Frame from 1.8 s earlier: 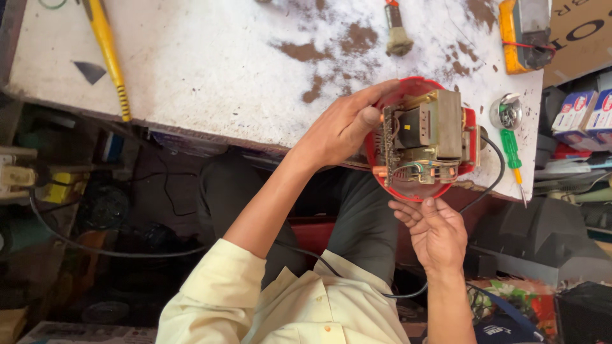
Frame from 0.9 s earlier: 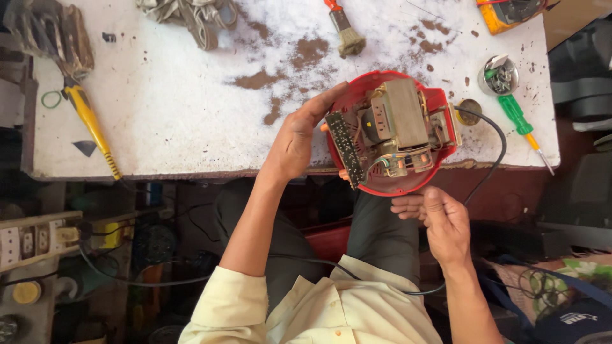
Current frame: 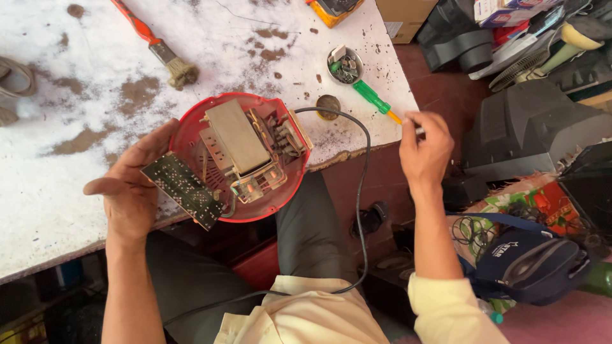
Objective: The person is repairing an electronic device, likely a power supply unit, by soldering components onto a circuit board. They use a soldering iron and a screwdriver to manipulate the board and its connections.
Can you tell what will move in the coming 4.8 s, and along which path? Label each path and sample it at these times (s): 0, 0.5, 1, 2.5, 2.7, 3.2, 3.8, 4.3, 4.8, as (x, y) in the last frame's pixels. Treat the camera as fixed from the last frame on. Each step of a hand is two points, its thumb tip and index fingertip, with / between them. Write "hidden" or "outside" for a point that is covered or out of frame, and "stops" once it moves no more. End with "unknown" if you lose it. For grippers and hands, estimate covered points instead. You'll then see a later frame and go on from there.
red power supply unit with transformer and circuit board: (239, 157) (227, 163) (230, 161) (233, 153) stops
green-handled screwdriver with yellow shaft: (384, 108) (361, 123) (332, 143) (249, 160) (244, 159) (236, 162) (231, 167) stops
left hand: (85, 192)/(166, 128) (79, 202)/(153, 138) (84, 194)/(159, 135) (83, 179)/(163, 137) (84, 178)/(164, 137) (83, 180)/(163, 135) (82, 180)/(165, 134) (81, 181)/(166, 133) (116, 162)/(164, 135)

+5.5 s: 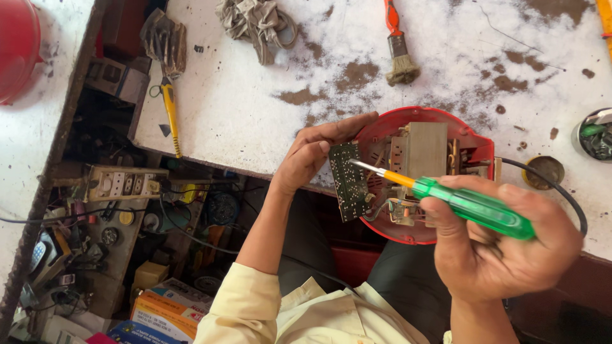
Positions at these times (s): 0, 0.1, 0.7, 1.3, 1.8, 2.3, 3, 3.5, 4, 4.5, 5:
red power supply unit with transformer and circuit board: (422, 173) (419, 173) (414, 179) (409, 180) (407, 179) (407, 179) (402, 181) stops
green-handled screwdriver with yellow shaft: (435, 193) (443, 193) (410, 196) (392, 198) (387, 200) (392, 201) (400, 210) (382, 201) (379, 194) (373, 191) (369, 188)
left hand: (326, 149)/(366, 119) (322, 150)/(364, 116) (315, 155)/(361, 119) (312, 159)/(359, 122) (312, 157)/(357, 123) (314, 156)/(357, 122) stops
right hand: (434, 202)/(515, 197) (443, 199)/(526, 200) (409, 203)/(471, 196) (394, 206)/(452, 199) (388, 204)/(445, 200) (392, 204)/(458, 202) (399, 213)/(471, 217) (381, 207)/(446, 204) (377, 195)/(441, 186) (366, 190)/(430, 177) (363, 188)/(425, 173)

